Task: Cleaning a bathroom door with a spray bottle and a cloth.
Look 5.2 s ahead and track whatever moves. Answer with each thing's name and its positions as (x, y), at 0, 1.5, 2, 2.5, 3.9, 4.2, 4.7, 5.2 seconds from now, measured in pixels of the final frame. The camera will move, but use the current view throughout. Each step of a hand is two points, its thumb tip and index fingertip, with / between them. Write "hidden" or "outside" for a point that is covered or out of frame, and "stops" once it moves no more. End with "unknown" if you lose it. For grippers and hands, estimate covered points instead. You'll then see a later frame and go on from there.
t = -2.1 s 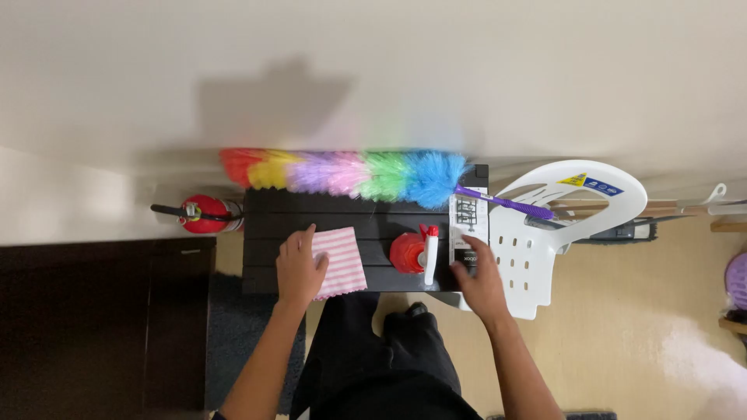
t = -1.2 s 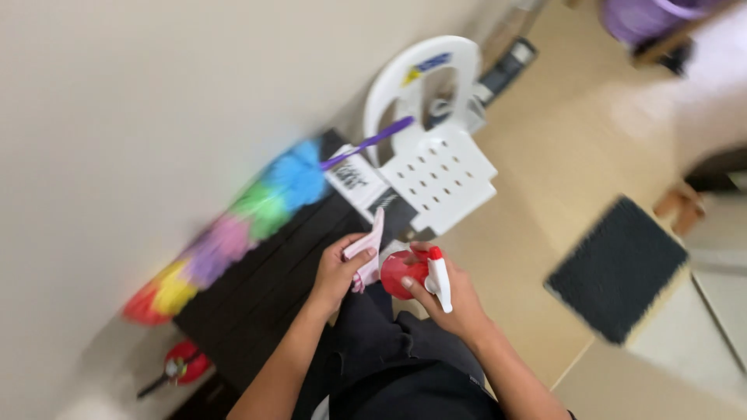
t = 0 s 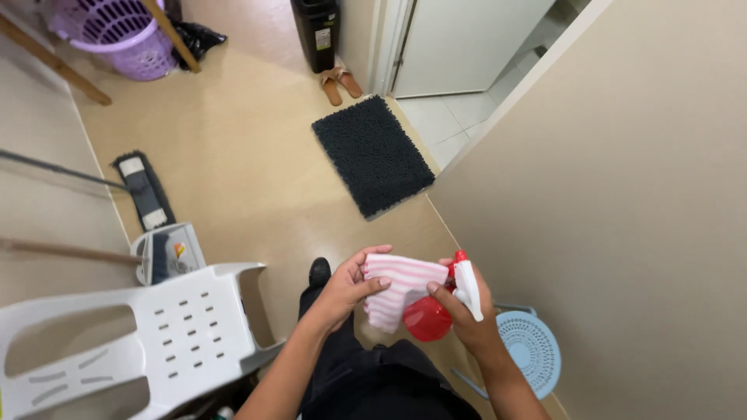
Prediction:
pink and white striped cloth: (399, 287) (505, 33) (573, 38) outside outside outside outside outside
red spray bottle: (435, 312) (516, 20) (592, 25) outside outside outside outside outside
white door with metal knob: (461, 44) (461, 44) (461, 44) (461, 44) outside outside outside outside
left hand: (388, 280)/(392, 253) (498, 28)/(510, 51) (568, 35)/(565, 51) outside/(599, 3) outside outside outside outside
right hand: (433, 286)/(441, 265) outside (603, 1)/outside outside outside outside outside outside

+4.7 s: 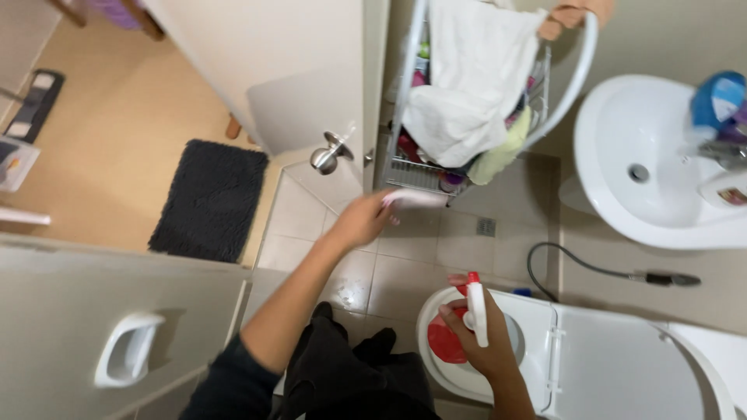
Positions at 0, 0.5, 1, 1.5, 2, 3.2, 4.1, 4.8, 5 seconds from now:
pink and white striped cloth: (412, 201) (237, 213) (240, 191) (246, 192) (328, 122) (375, 127) (414, 97) (388, 106) (394, 114)
red spray bottle: (454, 330) (306, 278) (257, 277) (279, 267) (309, 279) (374, 298) (431, 279) (394, 223) (402, 222)
white door with metal knob: (286, 82) (270, 85) (261, 60) (291, 59) (269, 56) (292, 39) (326, 48) outside (305, 7)
left hand: (396, 206)/(398, 205) (224, 210)/(239, 215) (218, 181)/(242, 176) (229, 181)/(253, 184) (347, 150)/(342, 142) (386, 155)/(385, 127) (425, 119)/(430, 104) (396, 116)/(381, 95) (396, 111)/(389, 103)
right hand: (443, 313)/(453, 278) (290, 252)/(294, 240) (250, 258)/(259, 234) (276, 242)/(285, 219) (311, 253)/(321, 237) (372, 272)/(382, 256) (428, 255)/(437, 229) (391, 201)/(406, 178) (397, 200)/(410, 175)

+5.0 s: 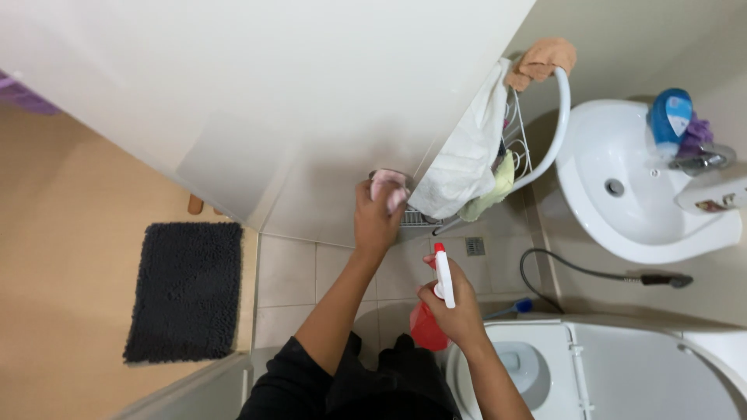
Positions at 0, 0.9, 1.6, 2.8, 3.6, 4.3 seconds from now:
pink and white striped cloth: (390, 188) (363, 240) (404, 182) (382, 250) (328, 205) (492, 11)
red spray bottle: (432, 314) (442, 295) (470, 301) (495, 293) (389, 281) (441, 303)
white door with metal knob: (280, 99) (321, 128) (318, 108) outside stops
left hand: (393, 186)/(382, 176) (351, 238)/(350, 223) (390, 170)/(401, 175) (379, 246)/(375, 235) (314, 205)/(321, 188) (520, 82)/(575, 39)
right hand: (421, 289)/(427, 259) (422, 267)/(418, 249) (455, 277)/(453, 261) (475, 261)/(477, 238) (391, 240)/(399, 222) (444, 266)/(451, 251)

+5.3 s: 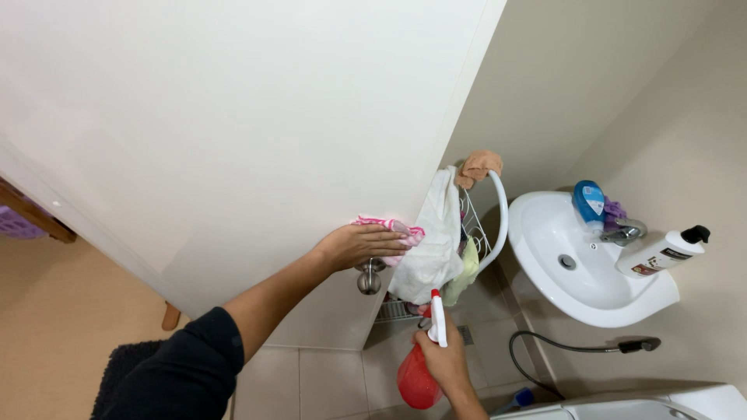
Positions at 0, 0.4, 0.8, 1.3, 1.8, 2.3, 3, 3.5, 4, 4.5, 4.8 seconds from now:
pink and white striped cloth: (391, 237) (444, 111) outside outside outside outside outside outside outside outside (314, 51)
red spray bottle: (421, 364) (408, 358) (405, 326) (426, 286) (302, 132) (421, 212) (513, 227) (465, 246) (374, 265) (328, 274) (320, 267)
left hand: (373, 256)/(408, 250) (436, 165)/(483, 136) outside outside outside outside outside outside outside (30, 6)/outside (341, 110)/(349, 44)
right hand: (417, 333)/(424, 306) (401, 330)/(407, 302) (391, 315)/(409, 279) (442, 240)/(478, 190) (290, 29)/outside (431, 140)/(437, 110) (527, 166)/(524, 122) (467, 205)/(484, 146) (376, 224)/(394, 197) (333, 235)/(362, 199) (326, 237)/(332, 207)

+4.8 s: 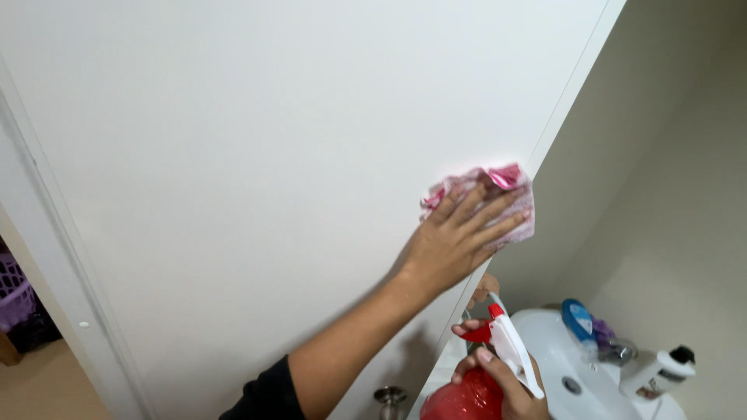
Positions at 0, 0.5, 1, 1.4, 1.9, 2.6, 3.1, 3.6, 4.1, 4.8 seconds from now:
pink and white striped cloth: (484, 207) (193, 129) (105, 219) (145, 172) (362, 204) (353, 212) (163, 227) (488, 270) (195, 160) (372, 55)
red spray bottle: (475, 380) (453, 357) (321, 351) (317, 359) (440, 374) (479, 385) (404, 378) (492, 386) (427, 366) (435, 374)
left hand: (500, 247)/(521, 207) (249, 164)/(227, 119) (79, 226)/(89, 189) (177, 195)/(159, 151) (399, 225)/(392, 188) (385, 242)/(382, 204) (214, 242)/(182, 213) (505, 296)/(520, 268) (249, 185)/(209, 143) (414, 105)/(414, 46)
right hand: (486, 351)/(474, 322) (449, 310)/(450, 288) (303, 290)/(299, 290) (306, 293)/(304, 290) (445, 330)/(440, 324) (486, 344)/(475, 329) (406, 336)/(405, 311) (497, 352)/(484, 340) (428, 328)/(418, 320) (435, 337)/(435, 328)

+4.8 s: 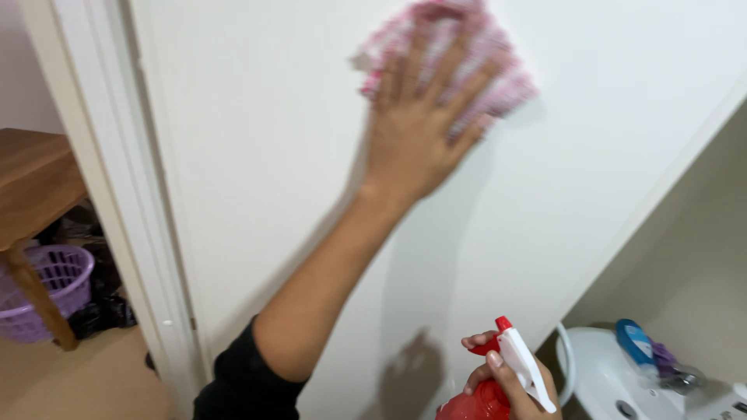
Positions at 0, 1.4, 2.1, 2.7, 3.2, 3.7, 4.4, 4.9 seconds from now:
pink and white striped cloth: (447, 68) (293, 3) (574, 1) outside outside outside outside (606, 83)
red spray bottle: (488, 391) (490, 349) (533, 359) (490, 356) (573, 384) (520, 362) (528, 376) (544, 383)
left hand: (487, 118)/(493, 59) (361, 47)/outside (586, 76)/outside outside (716, 56)/outside outside (403, 17)/outside (616, 147)/(642, 81)
right hand: (489, 353)/(484, 343) (504, 294)/(497, 267) (542, 308)/(533, 285) (491, 305)/(477, 296) (590, 341)/(562, 319) (530, 314)/(518, 296) (541, 325)/(529, 301) (557, 335)/(532, 306)

